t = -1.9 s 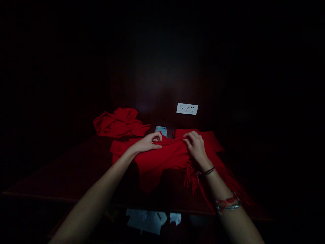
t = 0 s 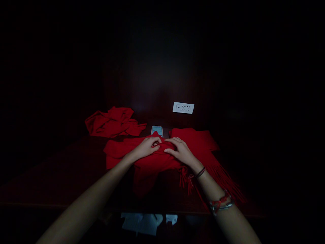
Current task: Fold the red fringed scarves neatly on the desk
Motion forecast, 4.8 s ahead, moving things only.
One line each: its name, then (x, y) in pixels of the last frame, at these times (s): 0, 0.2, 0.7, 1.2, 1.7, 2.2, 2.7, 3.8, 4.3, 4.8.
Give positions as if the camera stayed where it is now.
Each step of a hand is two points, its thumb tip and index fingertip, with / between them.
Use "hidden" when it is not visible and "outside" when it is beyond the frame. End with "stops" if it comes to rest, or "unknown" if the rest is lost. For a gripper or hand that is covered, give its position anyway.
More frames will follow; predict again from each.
red fringed scarf: (149, 161) (149, 161) (153, 156) (162, 152) (166, 157) (167, 150) (169, 148) (165, 156) (167, 152) (171, 155)
left hand: (159, 147)/(161, 147) (158, 147)/(160, 146) (150, 137)/(151, 136) unknown
right hand: (165, 150)/(164, 143) (169, 143)/(169, 145) (177, 137)/(176, 140) (202, 128)/(199, 129) (192, 131)/(189, 132) (214, 129)/(211, 129) (213, 130)/(210, 130) (187, 133)/(184, 134) (192, 132)/(188, 133) (203, 133)/(200, 134)

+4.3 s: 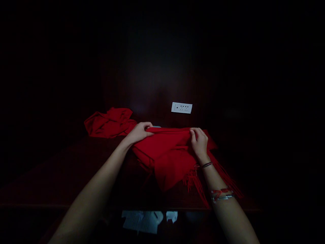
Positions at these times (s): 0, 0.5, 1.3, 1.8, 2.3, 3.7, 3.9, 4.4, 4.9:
red fringed scarf: (167, 150) (170, 153) (167, 137) (158, 154) stops
left hand: (153, 136)/(153, 133) (164, 139)/(164, 140) (141, 113)/(141, 114) (157, 131)/(157, 133) (156, 133)/(158, 132) (156, 131)/(156, 134) (157, 131)/(157, 133) (159, 134)/(160, 134) (157, 130)/(158, 130)
right hand: (191, 130)/(187, 132) (201, 131)/(198, 132) (197, 111)/(195, 113) (160, 140)/(160, 137) (166, 134)/(164, 133) (163, 141)/(163, 132) (162, 140)/(162, 134) (166, 134)/(166, 129) (166, 134)/(164, 134)

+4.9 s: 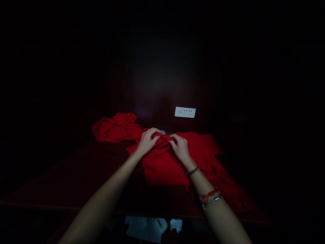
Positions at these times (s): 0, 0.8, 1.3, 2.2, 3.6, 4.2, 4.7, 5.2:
red fringed scarf: (160, 159) (161, 159) (160, 159) (159, 160) (159, 155) (158, 154) (158, 150) (155, 159)
left hand: (160, 135)/(161, 135) (160, 134)/(161, 136) (161, 140)/(162, 132) (162, 142)/(165, 139) (152, 131)/(154, 131) (147, 129)/(145, 127) (141, 123)/(143, 124) (164, 139)/(166, 139)

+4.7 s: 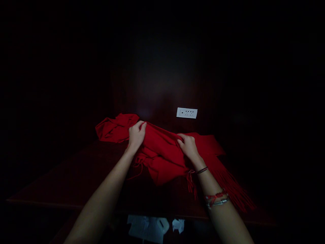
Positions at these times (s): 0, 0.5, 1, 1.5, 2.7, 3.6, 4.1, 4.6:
red fringed scarf: (160, 150) (158, 159) (157, 160) (154, 153) (154, 154) (151, 161) (149, 151) (150, 159)
left hand: (144, 123)/(146, 125) (166, 140)/(168, 139) (168, 142)/(170, 136) (145, 128)/(147, 124) (156, 130)/(158, 133) (167, 144)/(169, 138) (137, 122)/(140, 126) (166, 140)/(167, 141)
right hand: (178, 139)/(174, 137) (173, 141)/(172, 140) (174, 139)/(172, 139) (174, 140)/(172, 141) (171, 140)/(172, 140) (172, 141)/(170, 139) (171, 144)/(172, 145) (170, 142)/(174, 140)

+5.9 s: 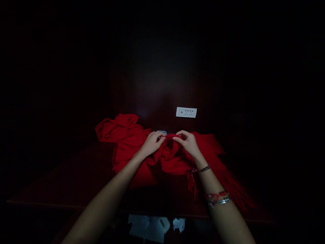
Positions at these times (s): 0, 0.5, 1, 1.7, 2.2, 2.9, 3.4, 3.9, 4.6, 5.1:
red fringed scarf: (149, 159) (146, 149) (147, 153) (148, 153) (149, 153) (150, 158) (148, 149) (148, 159) (150, 155) (150, 155)
left hand: (165, 138)/(166, 140) (139, 123)/(140, 125) (146, 127)/(146, 129) (151, 129)/(150, 132) (152, 129)/(150, 132) (168, 139)/(169, 132) (139, 120)/(141, 123) (168, 143)/(170, 133) (162, 132)/(161, 135) (152, 131)/(154, 123)
right hand: (174, 138)/(175, 138) (166, 150)/(165, 140) (161, 149)/(162, 140) (160, 149)/(163, 147) (163, 143)/(163, 142) (174, 134)/(172, 135) (172, 140)/(175, 144) (171, 140)/(172, 143) (173, 139)/(174, 139) (171, 141)/(171, 141)

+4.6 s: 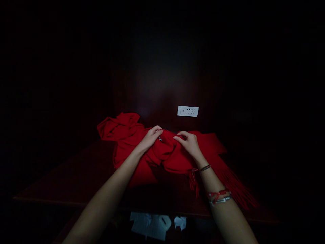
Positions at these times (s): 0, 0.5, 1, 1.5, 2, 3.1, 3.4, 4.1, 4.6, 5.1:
red fringed scarf: (151, 153) (151, 154) (152, 156) (151, 152) (151, 155) (151, 152) (145, 148) (147, 153) (146, 155) (147, 152)
left hand: (163, 130)/(162, 134) (153, 130)/(156, 121) (168, 137)/(169, 136) (158, 132)/(158, 134) (166, 136)/(167, 138) (156, 126)/(156, 127) (138, 125)/(137, 125) (158, 131)/(160, 133) (157, 134)/(157, 137) (147, 130)/(148, 132)
right hand: (175, 137)/(176, 138) (173, 139)/(172, 139) (174, 138)/(173, 136) (171, 144)/(171, 143) (172, 140)/(173, 141) (168, 145)/(169, 145) (175, 141)/(174, 140) (181, 136)/(177, 133) (168, 148)/(169, 139) (182, 136)/(177, 132)

